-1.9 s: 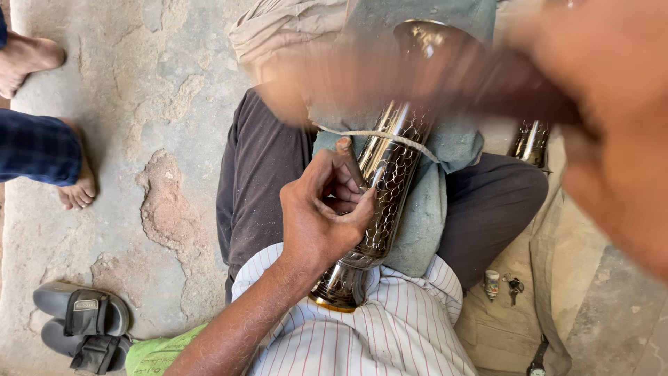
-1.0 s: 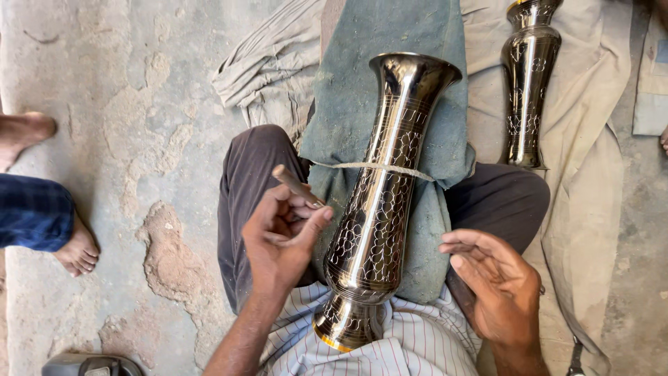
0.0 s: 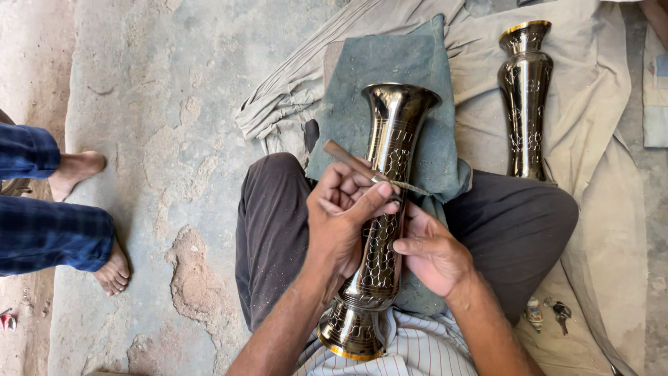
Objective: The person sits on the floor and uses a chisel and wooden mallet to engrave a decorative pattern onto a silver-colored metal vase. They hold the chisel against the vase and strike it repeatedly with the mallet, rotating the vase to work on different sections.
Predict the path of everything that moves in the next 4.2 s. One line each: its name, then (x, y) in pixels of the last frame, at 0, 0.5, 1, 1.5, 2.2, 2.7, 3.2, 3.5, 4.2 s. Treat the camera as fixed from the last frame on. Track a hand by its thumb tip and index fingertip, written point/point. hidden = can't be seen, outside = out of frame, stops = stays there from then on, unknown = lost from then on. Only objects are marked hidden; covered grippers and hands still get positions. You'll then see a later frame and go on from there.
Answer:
large engraved metal vase with flared mouth: (384, 221) (383, 222) (388, 213) (381, 222) (382, 208) stops
small chisel: (357, 165) (334, 170) (354, 216) (322, 191) (405, 187) (425, 330) (437, 329) (444, 328) (463, 325)
left hand: (380, 185)/(367, 168) (358, 189)/(347, 169) (378, 237)/(366, 220) (349, 215)/(342, 197) (373, 199)/(390, 171) (411, 312)/(420, 296) (423, 289)/(415, 278) (417, 281)/(415, 275) (412, 306)/(427, 282)
right hand: (396, 244)/(381, 200) (374, 281)/(409, 214) (390, 253)/(385, 198) (370, 260)/(403, 202) (397, 246)/(415, 198) (461, 240)/(470, 223) (456, 234)/(460, 224) (453, 233)/(457, 222) (464, 248)/(465, 234)

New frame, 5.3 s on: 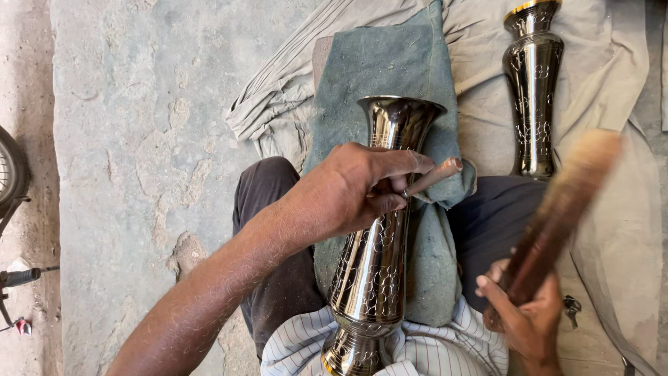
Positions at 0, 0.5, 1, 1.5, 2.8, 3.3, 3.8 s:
small chisel: (431, 179) (431, 181) (434, 196) (385, 171) (430, 179) (453, 211) (452, 203)
wooden stick mallet: (553, 225) (579, 196) (541, 226) (609, 252) (520, 173) (556, 245) (534, 238)
left hand: (404, 204)/(429, 171) (402, 205)/(432, 165) (401, 208)/(437, 186) (392, 203)/(383, 181) (402, 203)/(424, 177) (400, 199)/(427, 203) (409, 198)/(462, 182)
right hand: (484, 279)/(508, 248) (535, 254)/(557, 234) (555, 262)/(574, 258) (580, 244)/(603, 225) (570, 230)/(562, 192) (514, 283)/(535, 259) (499, 284)/(519, 260)

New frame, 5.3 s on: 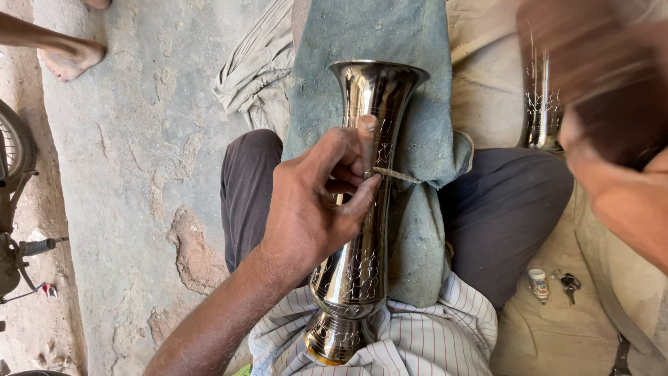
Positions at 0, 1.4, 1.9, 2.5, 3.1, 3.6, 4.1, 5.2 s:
small chisel: (367, 146) (453, 200) (460, 204) (443, 199) (437, 165) (412, 157) (424, 167) (312, 193)
wooden stick mallet: (595, 78) (571, 244) (571, 307) (522, 258) (552, 280) (603, 179) (596, 179) hidden
left hand: (377, 182)/(360, 162) (424, 178)/(454, 187) (418, 196)/(462, 192) (408, 189)/(456, 187) (393, 167)/(429, 157) (382, 187)/(398, 160) (384, 173)/(417, 154) (341, 217)/(331, 193)
right hand: (559, 172)/(537, 139) (493, 264)/(509, 256) (505, 274)/(539, 272) (471, 284)/(488, 274) (502, 271)/(512, 269) (527, 235)/(548, 219) (520, 241)/(533, 232) (431, 275)/(447, 224)

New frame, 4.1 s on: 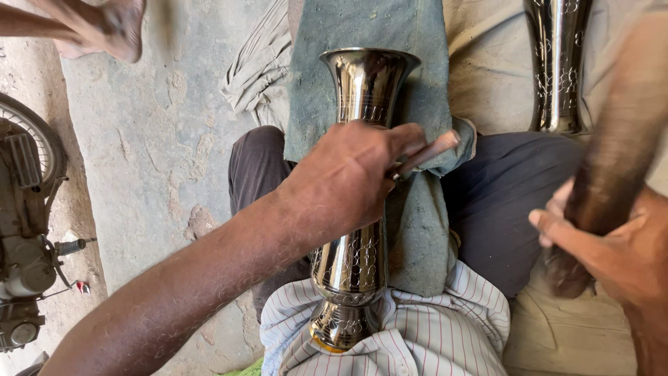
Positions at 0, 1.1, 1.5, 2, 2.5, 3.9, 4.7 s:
large engraved metal vase with flared mouth: (360, 228) (360, 228) (343, 215) (334, 213) stops
small chisel: (426, 156) (313, 186) (307, 177) (349, 141) (352, 127) (386, 137) (361, 161)
wooden stick mallet: (614, 162) hidden hidden (498, 240) outside (481, 80) (435, 85)
left hand: (385, 164)/(419, 143) (343, 208)/(332, 185) (333, 192)/(321, 168) (371, 179)/(355, 149) (375, 169)/(352, 120) (386, 180)/(379, 126) (378, 195)/(359, 154)
right hand: (534, 230)/(547, 220) (440, 266)/(455, 214) (405, 235)/(425, 176) (496, 261)/(511, 207) (605, 80)/outside (577, 114)/(563, 58) (538, 123)/(524, 72)

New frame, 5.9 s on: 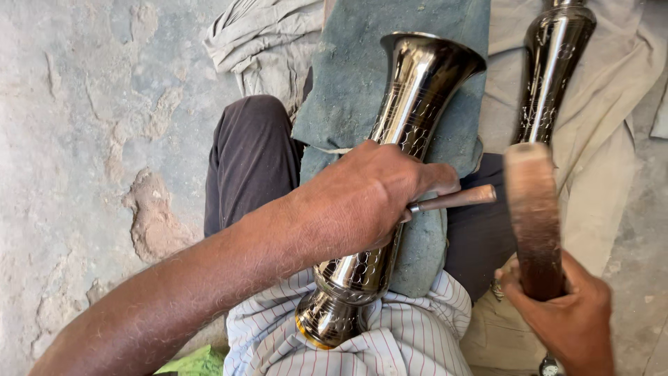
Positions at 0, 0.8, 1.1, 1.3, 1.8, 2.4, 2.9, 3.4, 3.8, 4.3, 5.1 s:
small chisel: (454, 198) (466, 200) (429, 159) (436, 163) (396, 152) (374, 161) (419, 167) (451, 210) (453, 240) (303, 172) (426, 166)
wooden stick mallet: (534, 221) (586, 269) (602, 268) (629, 219) (615, 52) (498, 103) (567, 106) (547, 235) (617, 310) (451, 235) (556, 182)
left hand: (402, 195)/(452, 182) (412, 193)/(456, 195) (397, 189)/(423, 154) (397, 191)/(435, 153) (388, 198)/(390, 148) (384, 197)/(371, 162) (389, 200)/(414, 159) (404, 211)/(450, 199) (404, 208)/(451, 222) (325, 188)/(308, 162) (393, 186)/(420, 157)
right hand: (512, 281)/(526, 262) (496, 282)/(514, 279) (556, 257)/(596, 247) (569, 218)/(590, 201) (570, 124)/(563, 83) (580, 97)/(561, 75) (572, 187)/(583, 142) (531, 272)/(548, 261) (530, 289)/(540, 270) (432, 279)/(441, 257) (467, 230)/(492, 213)

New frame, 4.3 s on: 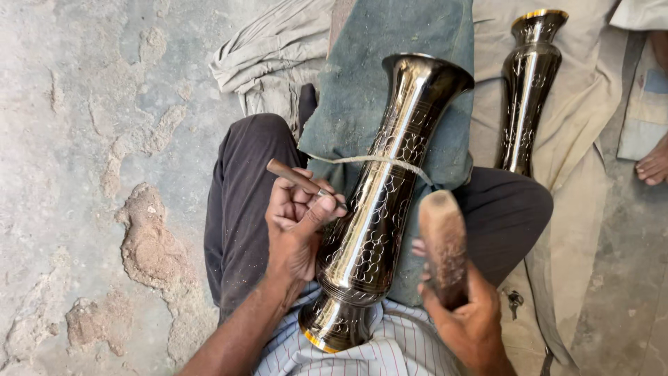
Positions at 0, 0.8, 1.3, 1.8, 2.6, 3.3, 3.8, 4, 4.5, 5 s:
small chisel: (305, 184) (422, 177) (431, 186) (411, 173) (379, 181) (422, 193) (433, 232) (435, 247) (433, 199) (441, 210)
wooden stick mallet: (445, 249) (539, 195) (473, 195) (454, 159) (451, 138) (492, 196) (474, 268) (467, 287) (523, 271) (486, 231)
left hand: (326, 199)/(309, 175) (392, 196)/(417, 169) (390, 194)/(423, 174) (382, 207)/(404, 170) (375, 214)/(372, 194) (392, 215)/(418, 184) (403, 215)/(435, 217) (421, 221)/(447, 233) (397, 208)/(428, 193) (399, 203)/(441, 192)
right hand: (427, 293)/(436, 270) (460, 242)/(483, 225) (472, 249)/(479, 220) (501, 206)/(497, 174) (525, 198)/(512, 151) (493, 250)/(499, 211) (453, 295)/(468, 287) (455, 301)/(474, 299) (461, 290)/(478, 285) (464, 277)/(481, 253)

